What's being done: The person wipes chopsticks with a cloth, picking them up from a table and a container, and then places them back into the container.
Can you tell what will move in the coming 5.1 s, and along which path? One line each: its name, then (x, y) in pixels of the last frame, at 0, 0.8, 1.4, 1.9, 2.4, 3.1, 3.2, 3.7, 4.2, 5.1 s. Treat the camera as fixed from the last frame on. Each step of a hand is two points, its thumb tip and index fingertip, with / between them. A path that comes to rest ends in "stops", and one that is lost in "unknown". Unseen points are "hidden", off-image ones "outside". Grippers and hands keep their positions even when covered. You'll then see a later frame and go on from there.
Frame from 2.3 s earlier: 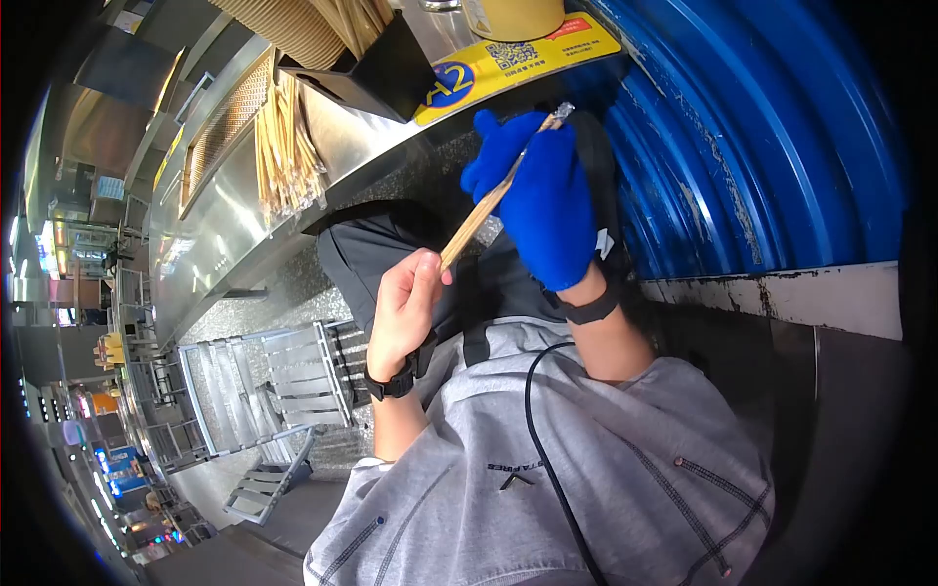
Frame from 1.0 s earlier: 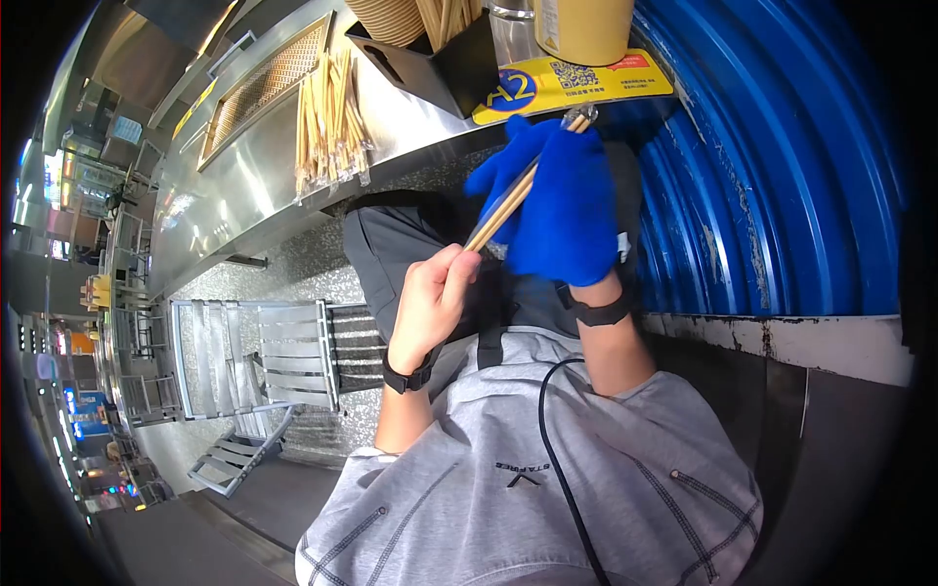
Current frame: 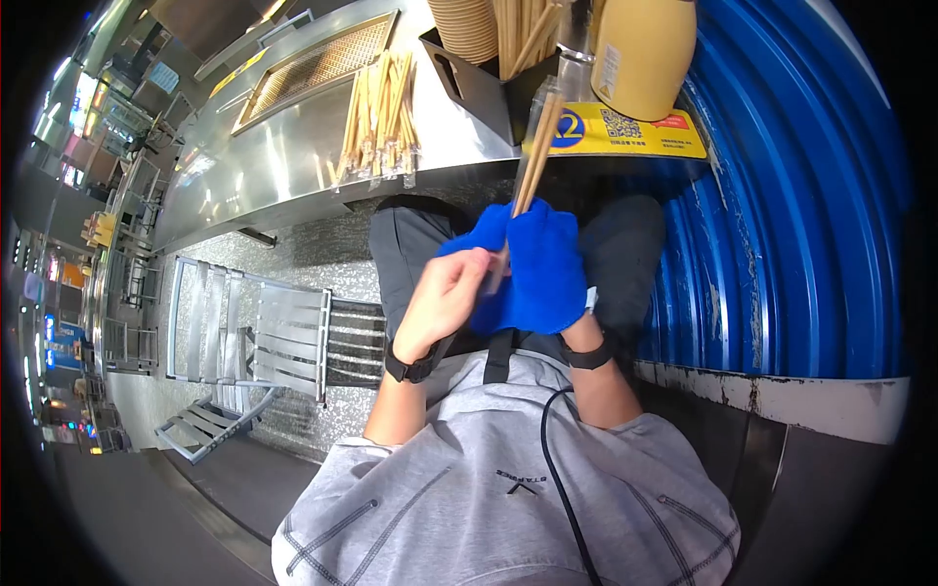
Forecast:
blue cloth: (533, 270) (520, 279) (536, 290) (514, 283) (518, 279) (534, 278) (543, 272) (551, 270) (570, 247) (547, 269)
wrapped pair of wooden chopsticks: (529, 176) (404, 228) (384, 226) (420, 214) (397, 227) (356, 163) (337, 111) hidden hidden hidden
wrapped pair of wooden chopsticks: hidden hidden hidden hidden hidden hidden hidden hidden (438, 29) (580, 212)
left hand: (485, 251)/(492, 268) (399, 215)/(417, 222) (339, 233)/(374, 209) (442, 229)/(450, 231) (409, 224)/(416, 232) (379, 183)/(396, 191) (357, 144)/(366, 170) (488, 87)/(464, 53) (456, 39)/(462, 30) (510, 260)/(515, 268)
right hand: (509, 243)/(509, 230) (496, 282)/(495, 278) (499, 282)/(496, 272) (490, 295)/(487, 282) (486, 273)/(479, 262) (508, 280)/(500, 260) (509, 273)/(506, 251) (525, 251)/(514, 239) (564, 240)/(552, 221) (530, 238)/(527, 235)

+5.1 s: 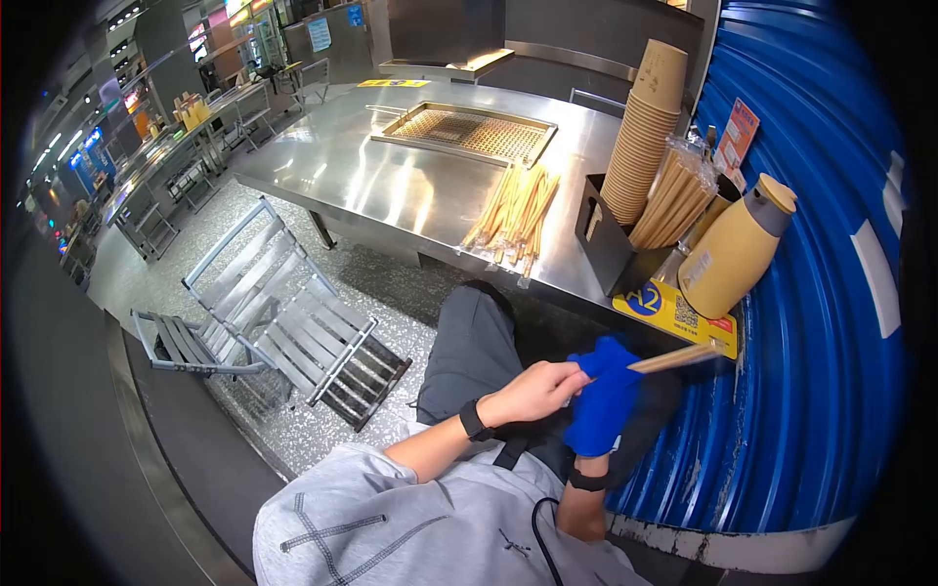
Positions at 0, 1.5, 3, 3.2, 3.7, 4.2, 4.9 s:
blue cloth: (602, 396) (629, 382) (660, 383) (585, 397) (628, 387) (565, 408) (618, 381)
wrapped pair of wooden chopsticks: (645, 365) (645, 362) (627, 369) (638, 349) (620, 367) (497, 333) (519, 312)
left hand: (584, 378)/(580, 386) (588, 384)/(572, 400) (582, 383)/(571, 397) (583, 378)/(573, 392) (567, 344)/(573, 328) (452, 272)/(475, 286) (522, 306)/(531, 301)
right hand: (602, 369)/(600, 366) (617, 369)/(628, 356) (653, 360)/(656, 341) (577, 380)/(582, 369) (625, 355)/(614, 346) (531, 412)/(529, 393) (591, 383)/(600, 370)

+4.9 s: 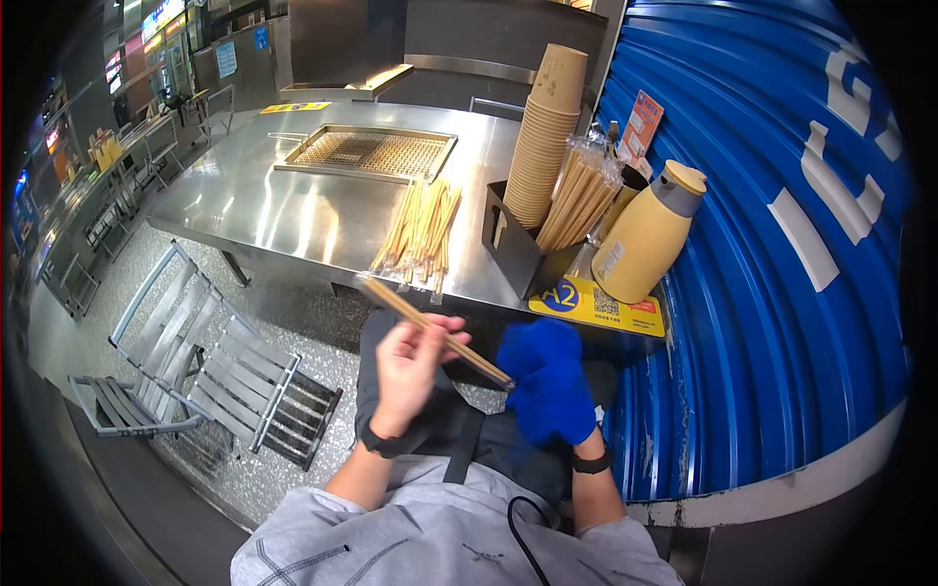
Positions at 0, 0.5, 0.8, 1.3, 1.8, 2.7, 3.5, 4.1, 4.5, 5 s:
blue cloth: (547, 381) (531, 408) (514, 390) (516, 410) (529, 407) (551, 401) stops
wrapped pair of wooden chopsticks: (435, 331) (425, 326) (464, 338) (432, 313) (409, 201) hidden hidden hidden hidden hidden
small bunch of wrapped chopsticks: hidden hidden hidden hidden hidden hidden hidden (543, 192) (561, 206) (551, 198)
left hand: (437, 325)/(445, 318) (416, 314)/(423, 311) (489, 351)/(482, 342) (474, 347)/(482, 333) (397, 246)/(395, 233) (567, 225)/(553, 210) (565, 241)/(562, 229) (555, 215)/(548, 202) (565, 236)/(563, 229) (568, 229)/(556, 217)
right hand: (520, 388)/(527, 374) (509, 401)/(513, 393) (483, 390)/(490, 382) (489, 412)/(494, 402) (501, 415)/(503, 408) (546, 387)/(538, 382) (537, 383)/(529, 379) (547, 377)/(536, 375) (541, 376)/(530, 378) (548, 373)/(528, 373)

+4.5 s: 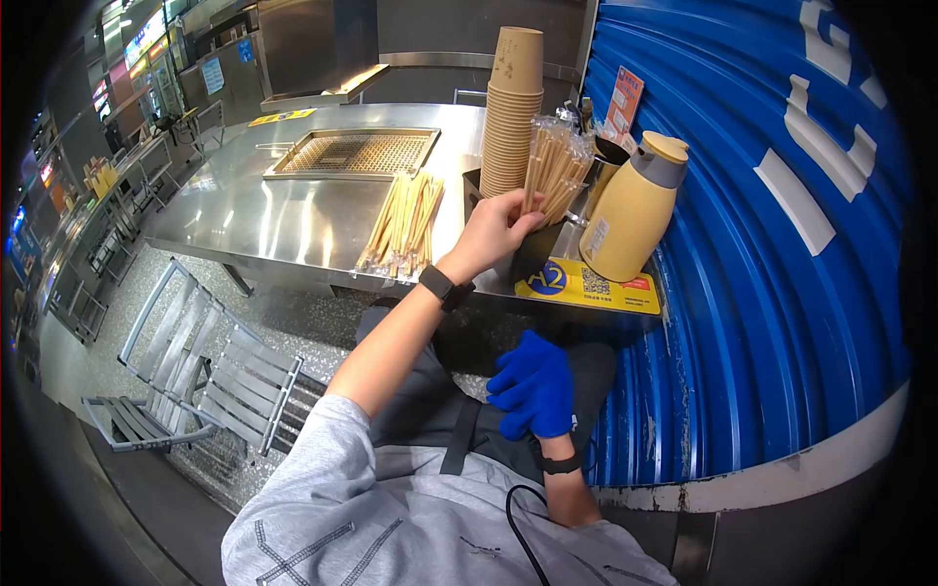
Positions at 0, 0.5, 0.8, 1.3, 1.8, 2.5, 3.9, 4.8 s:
blue cloth: (533, 385) (532, 386) (531, 386) (535, 381) (522, 391) (510, 394) (529, 374) (524, 382)
small bunch of wrapped chopsticks: (531, 188) (519, 180) (510, 188) (480, 177) (484, 296) (449, 284) (546, 328) (542, 327)
left hand: (537, 217)/(535, 210) (539, 210)/(527, 199) (538, 212)/(524, 207) (498, 161)/(494, 152) (501, 297)/(496, 280) (465, 280)/(473, 297) (504, 362)/(505, 374) (493, 362)/(496, 380)
right hand: (527, 361)/(516, 364) (533, 357)/(514, 359) (529, 360)/(512, 359) (525, 361)/(518, 354) (501, 368)/(500, 357) (494, 366)/(483, 364) (511, 359)/(510, 364) (504, 355)/(514, 340)

